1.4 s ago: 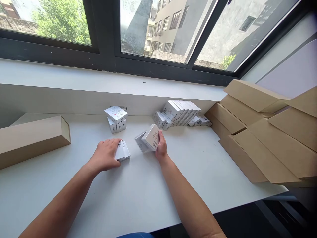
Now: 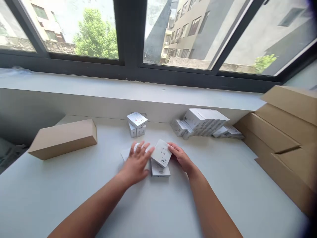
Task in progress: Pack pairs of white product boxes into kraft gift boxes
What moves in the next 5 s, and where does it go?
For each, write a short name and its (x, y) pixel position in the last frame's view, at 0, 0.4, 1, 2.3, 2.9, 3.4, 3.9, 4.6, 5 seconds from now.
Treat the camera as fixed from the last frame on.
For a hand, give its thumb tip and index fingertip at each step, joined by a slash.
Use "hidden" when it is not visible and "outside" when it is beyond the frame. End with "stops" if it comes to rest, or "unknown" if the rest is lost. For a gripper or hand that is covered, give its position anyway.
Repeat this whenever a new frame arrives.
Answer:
pair of white product boxes: (130, 157) (130, 157) (130, 157) (130, 157) (130, 157) (130, 157) (130, 157) (130, 157) (137, 166)
white product box: (161, 153) (161, 152) (159, 154) (165, 152) (179, 143) (168, 149) (157, 152) (160, 157) (159, 157)
white product box: (160, 169) (160, 169) (160, 169) (163, 167) (172, 170) (159, 158) (152, 160) stops
left hand: (147, 168)/(152, 149) (160, 174)/(153, 149) (161, 169)/(150, 152) (160, 165)/(155, 153) (172, 181)/(175, 160) (164, 168)/(154, 152) (154, 172)/(144, 152) (141, 179)/(137, 145) (129, 172)/(130, 147)
right hand: (168, 147)/(164, 146) (162, 148)/(161, 142) (159, 161)/(157, 146) (160, 156)/(175, 138) (171, 147)/(185, 139) (162, 151)/(172, 139) (153, 160)/(162, 143) (158, 166)/(158, 150) (159, 169)/(160, 151)

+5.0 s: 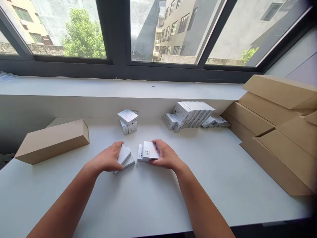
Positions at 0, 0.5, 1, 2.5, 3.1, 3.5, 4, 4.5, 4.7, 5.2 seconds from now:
pair of white product boxes: (124, 157) (125, 160) (125, 159) (91, 183) (114, 155) (133, 146) (147, 146) (146, 146) (145, 148) (140, 150)
white product box: (151, 150) (158, 141) (155, 145) (152, 148) (151, 147) (154, 141) (163, 137) (162, 138) (164, 137) (168, 141)
white product box: (144, 155) (151, 147) (151, 149) (150, 155) (148, 152) (152, 146) (160, 143) (160, 143) (161, 142) (165, 147)
left hand: (121, 167)/(123, 143) (123, 166)/(130, 139) (123, 174)/(127, 148) (115, 178)/(117, 153) (128, 157)/(123, 142) (139, 150)/(134, 138) (141, 148)/(138, 134) (141, 149)/(138, 134) (140, 151)/(138, 135) (137, 153)/(139, 138)
right hand: (151, 162)/(151, 145) (153, 149)/(161, 136) (152, 151)/(154, 137) (157, 142)/(157, 139) (148, 151)/(152, 140) (152, 146)/(156, 137) (157, 142)/(162, 134) (158, 144)/(161, 134) (161, 143)/(163, 134) (191, 131)/(192, 128)

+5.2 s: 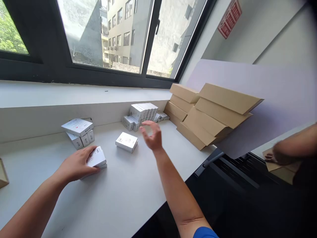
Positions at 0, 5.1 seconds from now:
pair of white product boxes: (96, 158) (63, 170)
left hand: (99, 165)/(98, 148) (93, 193)/(96, 182)

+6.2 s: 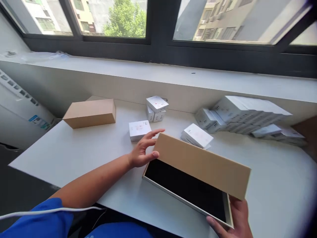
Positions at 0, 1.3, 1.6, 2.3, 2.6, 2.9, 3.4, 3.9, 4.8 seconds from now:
white product box: (198, 136) (198, 136) (198, 136) (198, 136) (198, 136) (203, 135) (221, 141) (204, 140) (242, 166)
white product box: (194, 143) (194, 143) (194, 143) (194, 143) (194, 143) (194, 143) (194, 143) (198, 145) (228, 168)
kraft gift box with black lining: (193, 182) (180, 170) (180, 174) (179, 174) (177, 185) (176, 180) (173, 181) (182, 190) (195, 202)
left hand: (159, 155)/(169, 142) (159, 157)/(162, 134) (157, 155)/(161, 134) (155, 149)/(159, 144) (150, 145)/(151, 147) (148, 141)/(150, 140) (137, 126)/(139, 128) unknown
right hand: (210, 208)/(222, 186) (197, 204)/(215, 177) (196, 208)/(213, 178) (246, 181)/(217, 166) unknown

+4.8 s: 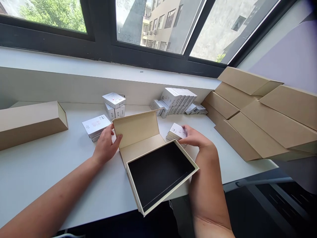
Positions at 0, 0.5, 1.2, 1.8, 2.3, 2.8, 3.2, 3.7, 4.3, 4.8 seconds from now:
pair of white product boxes: (97, 127) (100, 125) (100, 129) (99, 129) (100, 131) (96, 139) (128, 163) (137, 173) (140, 177) (140, 180)
white product box: (178, 131) (169, 163) (164, 163) (165, 164) (169, 162) (165, 168) stops
white product box: (174, 138) (162, 167) (163, 170) (162, 169) (165, 170) (154, 173) stops
kraft gift box with black lining: (158, 170) (154, 173) (154, 173) (154, 173) (154, 173) (156, 172) (150, 172) (148, 170) stops
left hand: (120, 134)/(118, 127) (107, 134)/(96, 120) (106, 134)/(97, 126) (103, 136)/(96, 127) (96, 142)/(93, 128) (85, 151)/(91, 138) (113, 181)/(124, 153) (124, 191)/(130, 170) (139, 195)/(136, 165) (152, 194)/(153, 170)
right hand: (178, 141)/(179, 129) (181, 173)/(162, 146) (161, 169)/(156, 159) (159, 165)/(163, 164) (160, 155)/(163, 155) (182, 148)/(176, 146) (173, 153)/(168, 148) (171, 156)/(168, 152) stops

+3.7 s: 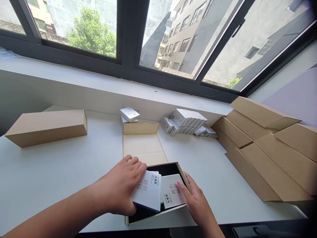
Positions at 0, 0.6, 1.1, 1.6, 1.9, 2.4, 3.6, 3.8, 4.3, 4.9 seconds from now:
pair of white product boxes: (146, 190) (147, 194) (148, 197) (143, 198) (142, 197) (142, 197) hidden hidden hidden hidden
kraft gift box with black lining: (155, 188) (154, 189) (154, 189) (154, 189) (154, 189) (152, 188) (157, 189) (157, 189) (150, 185) (156, 124)
left hand: (133, 205)/(140, 185) (144, 213)/(143, 180) (158, 214)/(160, 189) (168, 213)/(153, 191) (166, 198)/(154, 183) (130, 144)/(120, 129) (125, 147)/(138, 145) (134, 153)/(142, 156) (116, 135)/(135, 143) (110, 133)/(130, 140)
right hand: (179, 178)/(175, 172) (177, 178)/(174, 172) (178, 179)/(175, 172) (178, 179)/(175, 172) (179, 179)/(176, 173) (183, 179)/(177, 171) (213, 182)/(202, 168) (185, 207)/(186, 166) (165, 208)/(154, 167) (164, 141)/(171, 120)

